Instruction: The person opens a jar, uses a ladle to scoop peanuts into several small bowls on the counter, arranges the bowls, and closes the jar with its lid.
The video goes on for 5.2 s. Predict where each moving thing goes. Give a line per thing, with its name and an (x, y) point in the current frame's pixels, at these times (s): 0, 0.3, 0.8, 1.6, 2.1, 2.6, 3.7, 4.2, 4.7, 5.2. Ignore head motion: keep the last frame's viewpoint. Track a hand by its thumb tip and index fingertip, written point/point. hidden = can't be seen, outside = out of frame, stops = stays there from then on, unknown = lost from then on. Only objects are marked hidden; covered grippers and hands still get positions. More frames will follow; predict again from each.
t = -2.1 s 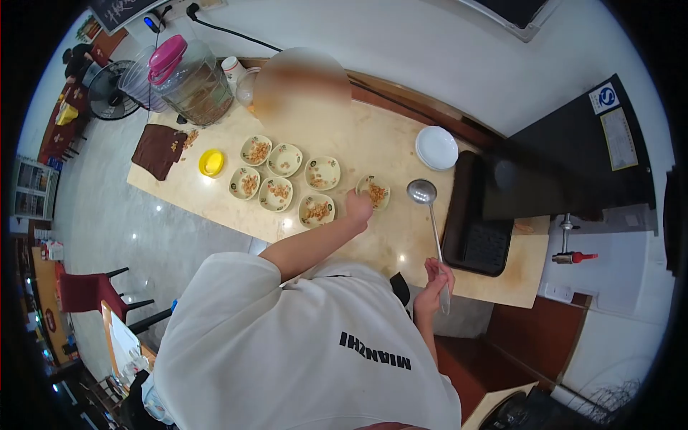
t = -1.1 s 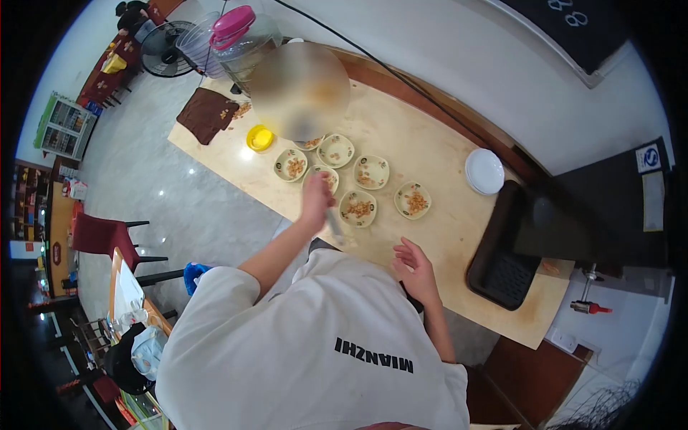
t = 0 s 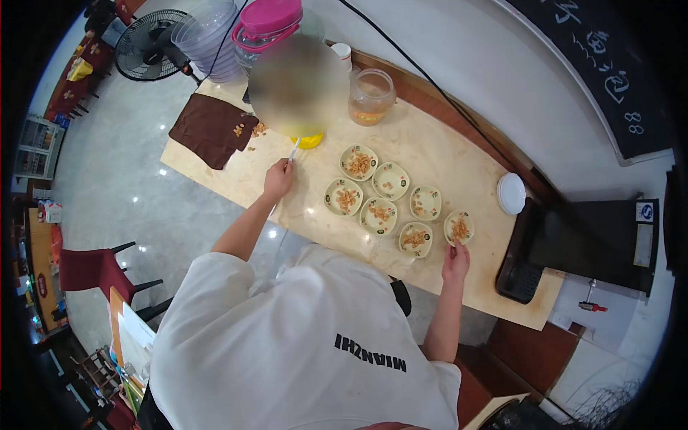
metal ladle: (288, 163) (296, 150) stops
small cream patterned bowl: (459, 228) (453, 201) (411, 86) (427, 125) (425, 138) (425, 138) (425, 138) hidden hidden hidden
small cream patterned bowl: (426, 202) (426, 202) (426, 202) (426, 202) (426, 202) (425, 201) (392, 68) (422, 130) stops
small cream patterned bowl: (390, 181) (390, 181) (390, 181) (390, 181) (390, 181) (390, 181) (390, 181) (390, 181) (391, 180) (402, 75)
left hand: (291, 163)/(290, 164) (291, 157)/(290, 156) (269, 158)/(269, 157) stops
right hand: (457, 241)/(459, 241) (455, 217)/(456, 217) (420, 100)/(426, 103) (430, 135)/(434, 138) (431, 150)/(434, 151) (434, 211)/(439, 210) (412, 84)/(417, 86) (430, 147)/(432, 151) (400, 187)/(405, 185) (419, 86)/(423, 90)

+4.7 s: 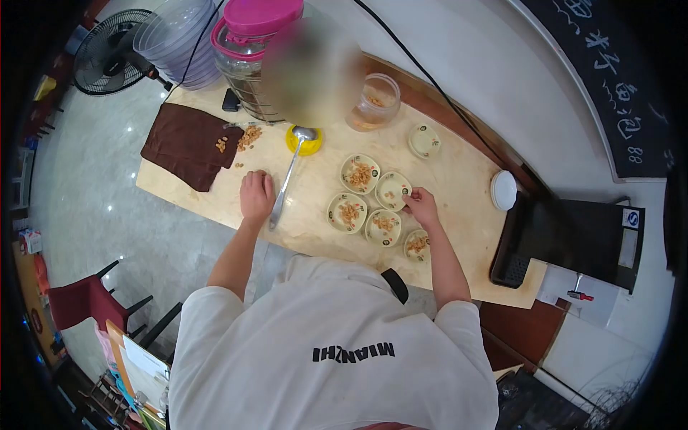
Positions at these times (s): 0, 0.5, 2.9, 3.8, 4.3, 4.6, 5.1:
small cream patterned bowl: (393, 190) (419, 90) (415, 140) hidden hidden hidden hidden
small cream patterned bowl: (360, 174) (360, 174) (394, 83) (418, 140) stops
small cream patterned bowl: (347, 212) (347, 212) (347, 212) (347, 212) (361, 162) (398, 73) (411, 88)
right hand: (402, 196)/(406, 192) (434, 101)/(438, 104) (418, 90)/(421, 88) (379, 182)/(386, 172) (377, 155)/(378, 151) (417, 79)/(419, 78) (428, 98)/(432, 97)

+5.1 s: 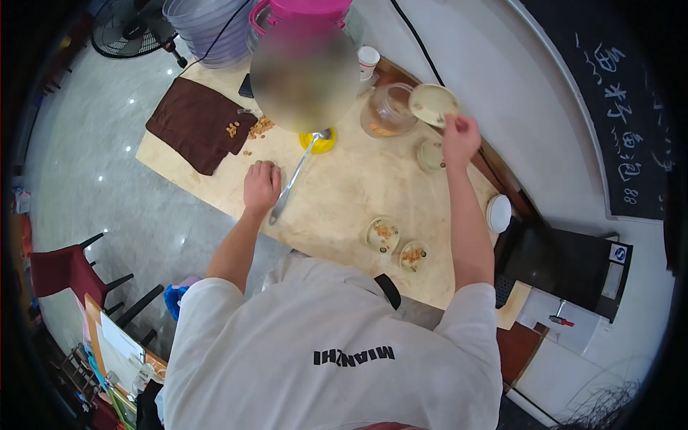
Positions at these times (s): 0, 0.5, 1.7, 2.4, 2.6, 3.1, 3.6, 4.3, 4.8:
small cream patterned bowl: (434, 105) (436, 157) (427, 156) hidden hidden hidden hidden hidden hidden
small cream patterned bowl: (383, 234) (383, 234) (419, 93) (440, 156) (436, 158) (436, 158) (436, 158) (436, 158) hidden
small cream patterned bowl: (412, 256) (412, 256) (412, 256) (412, 256) (412, 256) (407, 257) (447, 137) (454, 133) (437, 157)
right hand: (448, 117)/(452, 117) (439, 167)/(437, 169) (437, 103)/(441, 107) (441, 165)/(441, 168) (440, 167)/(435, 175) (416, 259)/(417, 260) (457, 151)/(458, 154) (458, 146)/(461, 148) (445, 166)/(449, 174)

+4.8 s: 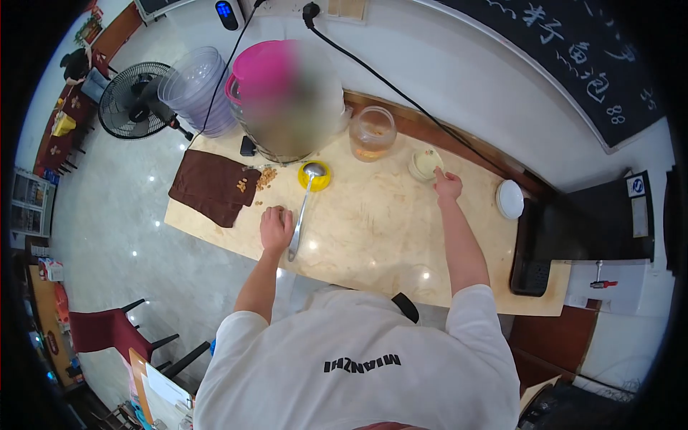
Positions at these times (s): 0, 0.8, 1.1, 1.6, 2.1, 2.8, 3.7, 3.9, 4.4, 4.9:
metal ladle: (304, 203) (330, 210) (330, 206) (387, 207) (431, 197) stops
yellow jar lid: (314, 176) (314, 176) (314, 176) (314, 176) (320, 172) (357, 137) (392, 140) (398, 202) (389, 228) (382, 240)
clear plastic peanut jar: (372, 133) (372, 133) (372, 133) (372, 133) (372, 133) (372, 133) (380, 149) (386, 209) (384, 237) (382, 249)
left hand: (288, 213)/(283, 210) (336, 225)/(327, 225) (339, 213)/(335, 222) (388, 228)/(384, 227) (335, 183)/(313, 158) (368, 151)/(344, 135) (403, 151)/(401, 128) (406, 220)/(416, 196) (405, 239)/(407, 218) (391, 255)/(398, 238)
right hand: (436, 169)/(443, 175) (382, 266)/(385, 260) (366, 266)/(371, 253) (392, 247)/(394, 256) (428, 225)/(428, 233) (425, 241)/(441, 233) (429, 268)/(445, 259) (406, 253)/(429, 228) (376, 246)/(398, 212) (373, 267)/(389, 220)

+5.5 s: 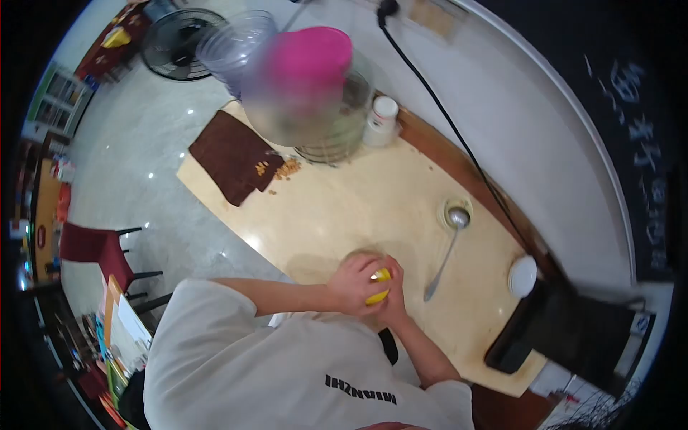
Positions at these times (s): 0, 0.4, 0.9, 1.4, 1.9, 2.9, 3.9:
yellow jar lid: (375, 286) (413, 183) (419, 167) (419, 167) (419, 167) hidden hidden
clear plastic peanut jar: (365, 275) (409, 194) (408, 177) (408, 177) (408, 177) hidden hidden
left hand: (383, 296)/(392, 279) (419, 208)/(429, 177) (307, 305)/(300, 306) (313, 342)/(311, 344) (337, 397)/(336, 398) outside outside
right hand: (364, 293)/(386, 260) (390, 207)/(427, 181) (377, 245)/(382, 229) (367, 255)/(382, 224) (353, 326)/(334, 307) (336, 417)/(334, 411) outside

